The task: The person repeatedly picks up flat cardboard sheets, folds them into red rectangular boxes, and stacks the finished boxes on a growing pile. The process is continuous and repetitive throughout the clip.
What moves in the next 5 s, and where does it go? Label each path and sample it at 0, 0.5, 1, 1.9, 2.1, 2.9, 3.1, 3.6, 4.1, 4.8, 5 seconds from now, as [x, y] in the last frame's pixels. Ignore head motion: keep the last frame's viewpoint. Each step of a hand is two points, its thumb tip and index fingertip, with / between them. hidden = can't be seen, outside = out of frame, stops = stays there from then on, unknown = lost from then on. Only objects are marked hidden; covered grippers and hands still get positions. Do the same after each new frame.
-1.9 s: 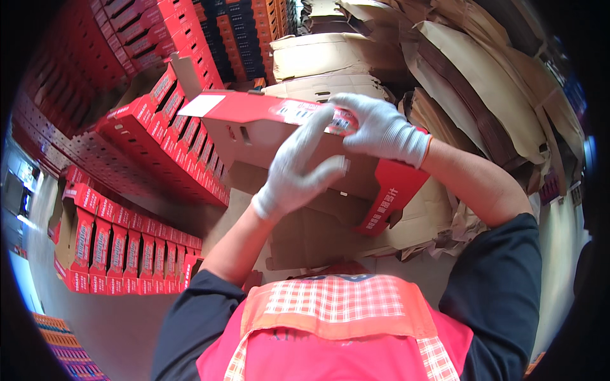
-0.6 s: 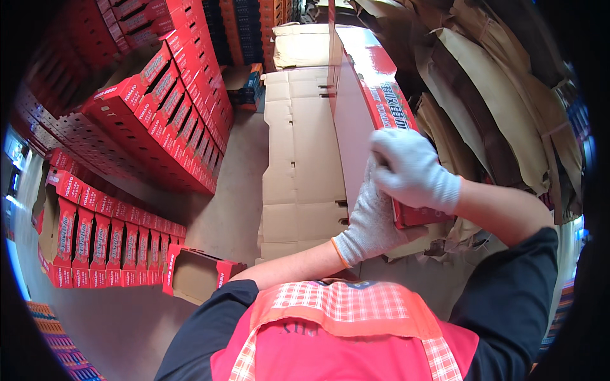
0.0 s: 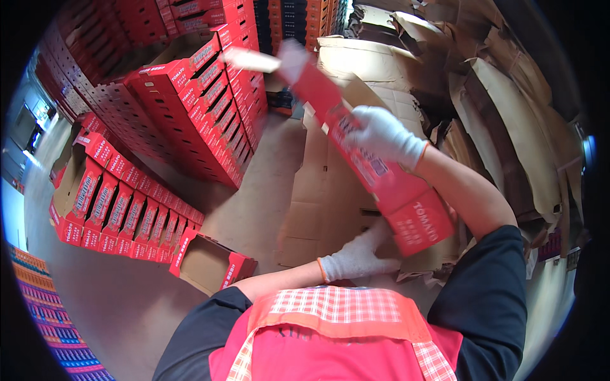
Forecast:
red cardboard tomato box: [367, 157] [356, 195] [371, 194] [394, 169] [386, 161] [345, 176] [339, 177] [346, 171] [372, 157] [412, 146] [411, 144]
left hand: [402, 266]/[399, 215] [270, 211]/[297, 187] [323, 242]/[327, 221] [327, 209]/[329, 199] [368, 240]/[371, 241] [417, 216]/[395, 162] [421, 216]/[399, 163] [347, 170]/[359, 141] [377, 243]/[408, 189] [436, 242]/[417, 167] [426, 248]/[425, 195]
right hand: [352, 140]/[356, 128] [404, 250]/[391, 232] [410, 230]/[417, 217] [457, 183]/[448, 158] [444, 178]/[432, 131] [440, 147]/[451, 161] [412, 140]/[419, 146] [388, 152]/[384, 117] [389, 202]/[397, 203] [420, 181]/[429, 178] [372, 176]/[372, 166]

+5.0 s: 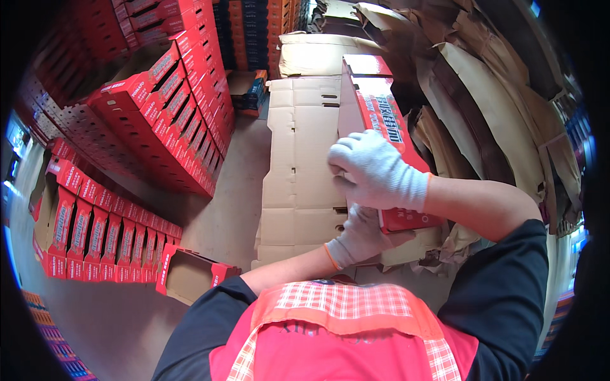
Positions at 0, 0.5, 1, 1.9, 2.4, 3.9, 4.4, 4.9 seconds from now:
red cardboard tomato box: [379, 138] [294, 170] [190, 241] [195, 281] [187, 277] stops
cardboard sheet for red tomato box: [307, 167] [307, 167] [307, 167] [307, 167] [307, 167] [364, 156] [369, 167] [394, 183]
left hand: [406, 244]/[399, 190] [247, 258]/[230, 239] [264, 307]/[242, 302] [249, 303]/[247, 294] [242, 291]/[232, 282] [286, 183]/[282, 174] [259, 219]/[275, 207] [305, 230]/[293, 223]
right hand: [340, 177]/[339, 168] [315, 251]/[299, 206] [242, 268]/[208, 256] [231, 289]/[219, 287] [174, 327]/[171, 321] [392, 193]/[392, 188] [421, 202]/[415, 188] [392, 234]/[391, 228]

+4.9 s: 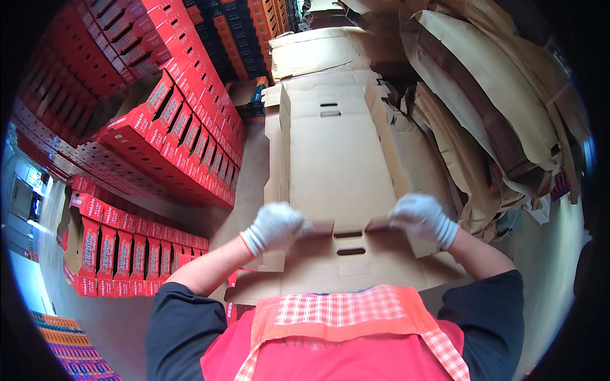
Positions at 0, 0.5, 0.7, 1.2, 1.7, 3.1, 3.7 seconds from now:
cardboard sheet for red tomato box: [338, 176] [335, 172] [336, 171] [306, 165] [286, 173] [321, 153] [354, 125]
left hand: [306, 229]/[294, 224] [289, 211]/[275, 190] [283, 203]/[281, 194] [348, 239]/[358, 243] [369, 189]/[340, 133] [329, 246]/[321, 186] [424, 226]/[378, 144]
right hand: [394, 224]/[392, 218] [381, 209]/[389, 177] [392, 195]/[389, 176] [356, 172]/[336, 127] [381, 114]/[389, 88] [379, 181]/[378, 187] [391, 173]/[400, 162]

